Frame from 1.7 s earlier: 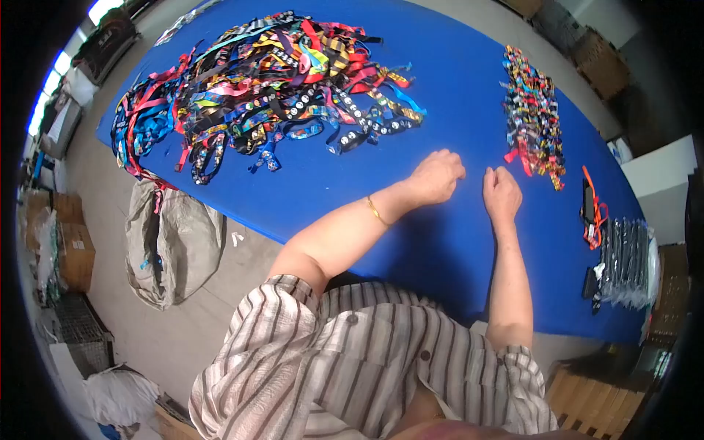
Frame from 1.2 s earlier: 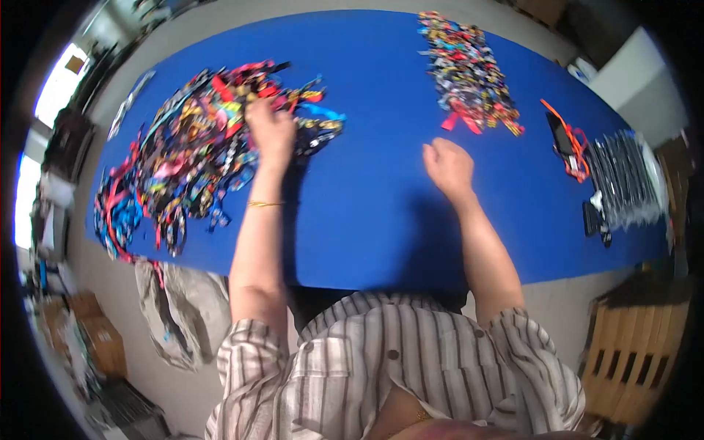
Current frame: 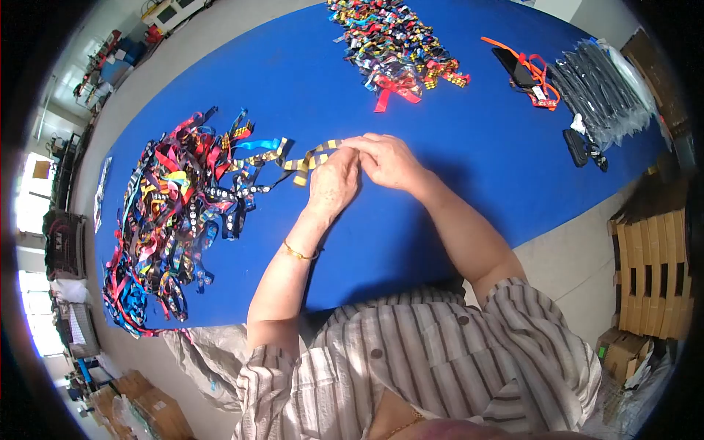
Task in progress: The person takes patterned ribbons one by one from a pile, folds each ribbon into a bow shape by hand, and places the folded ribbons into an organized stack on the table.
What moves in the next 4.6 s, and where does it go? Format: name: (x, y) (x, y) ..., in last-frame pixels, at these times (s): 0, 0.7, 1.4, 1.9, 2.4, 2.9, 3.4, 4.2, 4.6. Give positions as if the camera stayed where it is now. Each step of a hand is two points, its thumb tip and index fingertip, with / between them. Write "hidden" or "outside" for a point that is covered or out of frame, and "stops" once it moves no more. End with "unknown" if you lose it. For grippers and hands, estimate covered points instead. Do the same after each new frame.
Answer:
yellow and gray striped ribbon: (312, 161) (342, 138) (339, 134) (344, 145) (339, 151) (341, 151) (335, 154) (318, 146) (318, 152)
left hand: (356, 159)/(356, 154) (308, 151)/(306, 152) (275, 151)/(272, 148) (272, 154)/(267, 151) (283, 151)/(277, 144) (317, 161)/(318, 156) (318, 160)/(318, 155) (304, 152)/(305, 147) (311, 152)/(317, 149)
right hand: (363, 153)/(348, 142) (384, 118)/(388, 123) (398, 107)/(404, 119) (403, 120)/(414, 134) (396, 119)/(406, 123) (357, 147)/(358, 145) (342, 145)/(343, 144) (325, 147)/(326, 147) (321, 148)/(307, 138)

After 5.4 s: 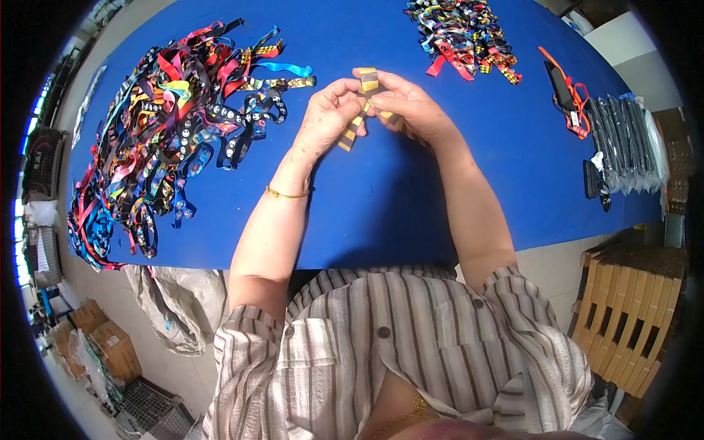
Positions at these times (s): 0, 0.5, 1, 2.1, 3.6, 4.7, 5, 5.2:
yellow and gray striped ribbon: (367, 101) (366, 104) (371, 108) (347, 86) (345, 88) (360, 100) stops
left hand: (364, 99)/(369, 89) (363, 101)/(373, 90) (366, 92)/(369, 101) (328, 74)/(334, 75) (323, 80)/(330, 73) (338, 86)/(347, 80) (344, 87)/(356, 85) (350, 88)/(361, 87)
right hand: (375, 97)/(360, 77) (367, 100)/(357, 82) (386, 79)/(379, 80) (368, 99)/(365, 100) (372, 96)/(366, 84) (378, 80)/(372, 76) (377, 79)/(369, 76) (379, 78)/(372, 71)

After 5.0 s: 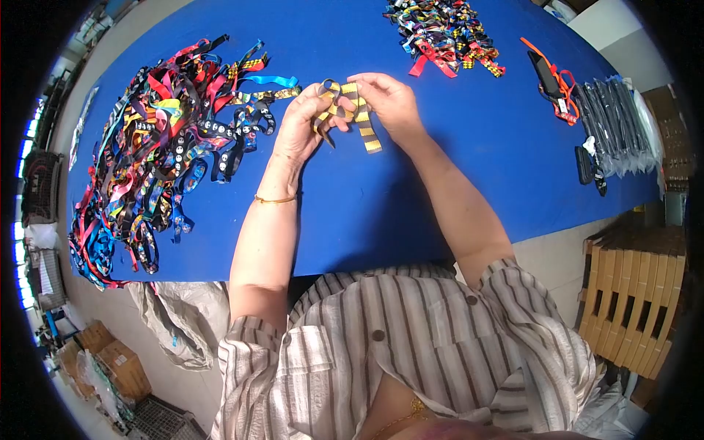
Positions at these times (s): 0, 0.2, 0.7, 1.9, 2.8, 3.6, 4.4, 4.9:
left hand: (327, 95)/(338, 91) (333, 95)/(344, 93) (335, 96)/(345, 94) (322, 92)/(330, 86) (338, 101)/(340, 94) (328, 93)/(332, 88) (313, 84)/(321, 81) (318, 84)/(327, 84)

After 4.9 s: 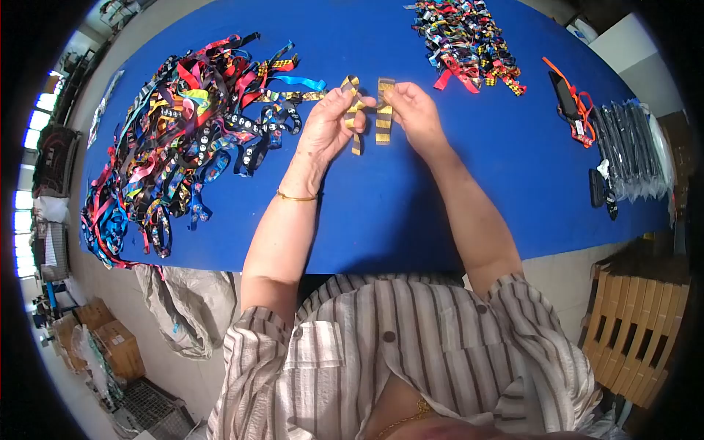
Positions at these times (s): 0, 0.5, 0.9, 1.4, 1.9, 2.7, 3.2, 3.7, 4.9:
yellow and gray striped ribbon: (371, 110) (371, 111) (372, 111) (376, 108) (379, 117) (378, 115) (380, 121) (374, 120) (371, 117)
left hand: (347, 90)/(356, 90) (353, 94)/(359, 97) (354, 95)/(362, 96) (360, 98)/(361, 93) (369, 106)/(368, 103) (373, 102)/(369, 106) (376, 104)/(367, 103) (374, 102)/(366, 107) (360, 95)/(368, 106)
right hand: (388, 91)/(386, 90) (387, 91)/(385, 89) (388, 92)/(385, 90) (390, 94)/(380, 92) (380, 105)/(375, 100) (380, 100)/(378, 101) (377, 107)/(374, 104) (379, 104)/(376, 101) (388, 110)/(382, 106)

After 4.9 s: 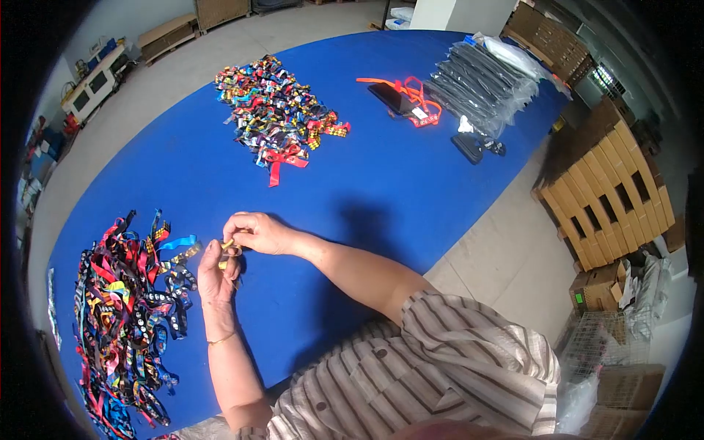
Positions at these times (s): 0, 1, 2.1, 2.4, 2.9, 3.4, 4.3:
yellow and gray striped ribbon: (229, 252) (233, 242) (230, 239) (228, 240) (233, 243) (244, 246) (246, 244)
left hand: (211, 240)/(222, 245) (233, 245)/(220, 256) (236, 245)/(223, 255) (233, 242)/(222, 254) (225, 244)/(217, 254) (230, 250)/(226, 246) (234, 250)/(231, 247)

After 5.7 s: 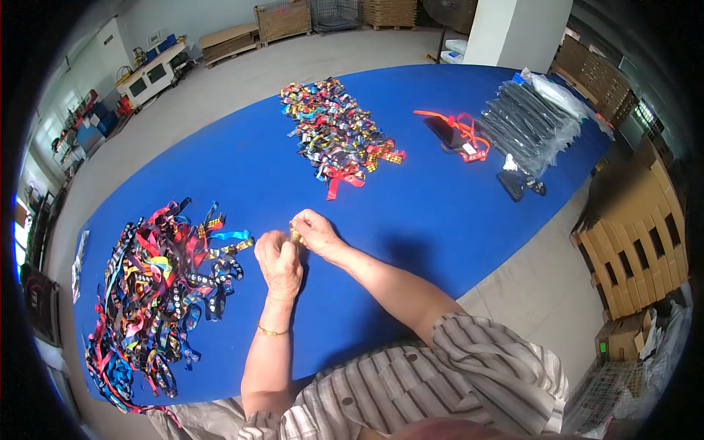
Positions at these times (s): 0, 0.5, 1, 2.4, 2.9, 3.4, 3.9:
left hand: (292, 248)/(289, 245) (288, 241)/(285, 234) (275, 242)/(282, 235) (263, 399)/(341, 411) (283, 435)/(318, 439) (266, 417)/(270, 425) (259, 224)/(246, 215)
right hand: (292, 222)/(293, 226) (296, 218)/(297, 219) (301, 209)/(300, 212) (298, 214)/(297, 214) (296, 214)/(296, 217) (296, 215)/(296, 217) (299, 208)/(298, 211)

